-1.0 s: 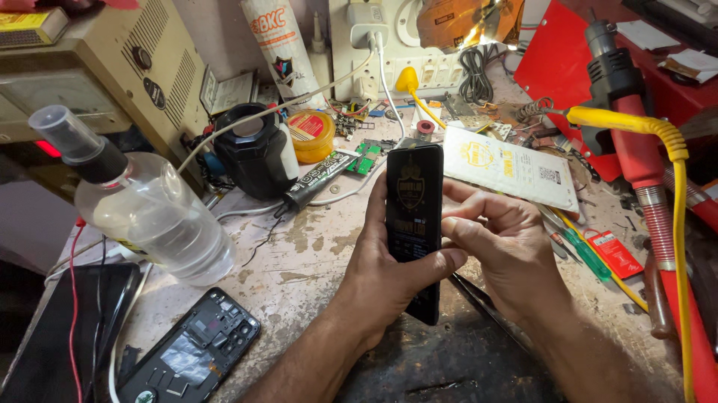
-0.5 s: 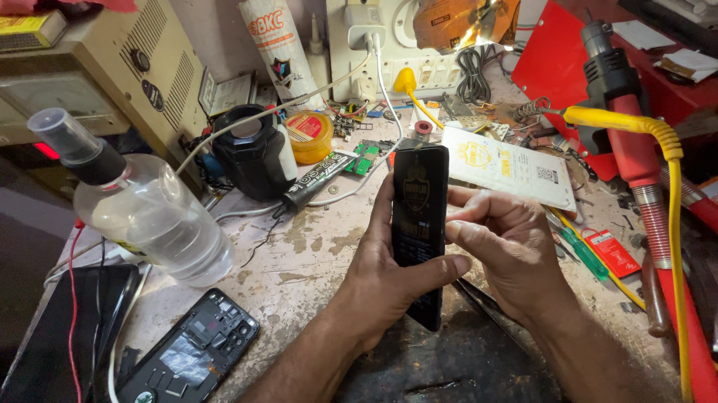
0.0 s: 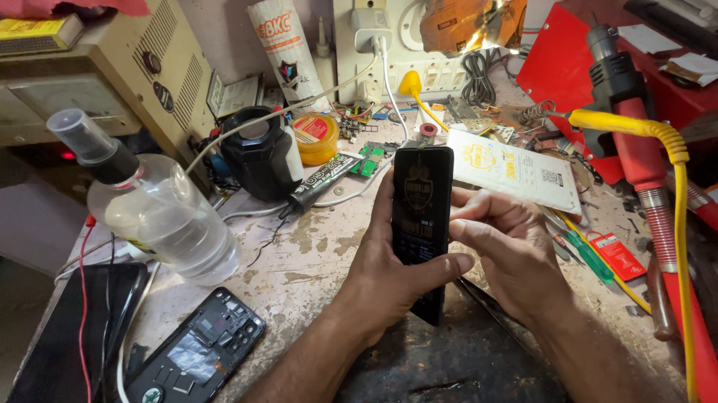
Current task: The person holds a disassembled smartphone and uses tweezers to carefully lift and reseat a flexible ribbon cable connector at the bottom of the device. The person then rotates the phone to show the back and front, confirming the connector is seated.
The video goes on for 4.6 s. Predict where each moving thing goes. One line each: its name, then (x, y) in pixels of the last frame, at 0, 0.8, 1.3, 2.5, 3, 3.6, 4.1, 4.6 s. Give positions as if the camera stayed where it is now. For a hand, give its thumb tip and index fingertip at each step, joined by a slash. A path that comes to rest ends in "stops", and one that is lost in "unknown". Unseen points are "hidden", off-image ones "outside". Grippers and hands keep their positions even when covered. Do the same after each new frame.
black smartphone with gold-printed screen film: (422, 231) (411, 228) (403, 228) (391, 248) stops
left hand: (470, 264)/(419, 166) (386, 190)/(398, 194) (407, 197)/(391, 185) (418, 211)/(393, 204) (423, 215)/(398, 201) (428, 218)/(401, 203) stops
right hand: (459, 227)/(456, 225) (449, 209)/(431, 210) (441, 214)/(426, 213) (431, 248)/(418, 247) (431, 248)/(421, 246) (435, 250)/(426, 248) stops

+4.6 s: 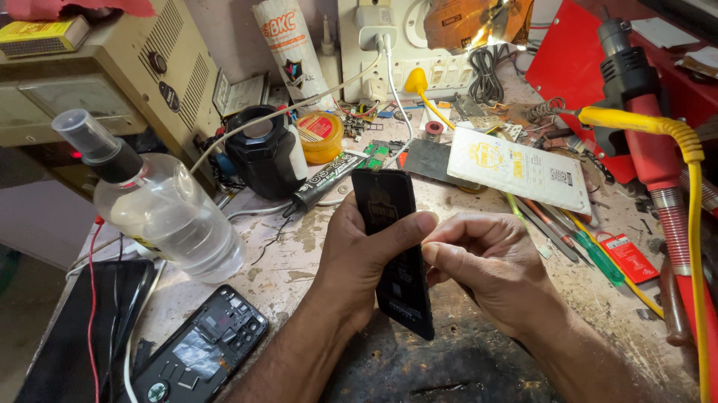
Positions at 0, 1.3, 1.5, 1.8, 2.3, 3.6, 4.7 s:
black smartphone with gold-printed screen film: (395, 250) (396, 248) (395, 247) (383, 241) (388, 211) (371, 214) (384, 226)
left hand: (427, 220)/(401, 205) (429, 214)/(404, 202) (425, 211)/(402, 201) (397, 202)/(381, 197) (329, 180)/(407, 187) (301, 180)/(389, 180) (328, 189)/(419, 204)
right hand: (434, 250)/(426, 251) (434, 247)/(428, 249) (436, 244)/(430, 246) (430, 237)/(411, 226) (424, 248)/(401, 221) (572, 327)/(581, 304) (421, 158)/(397, 156)

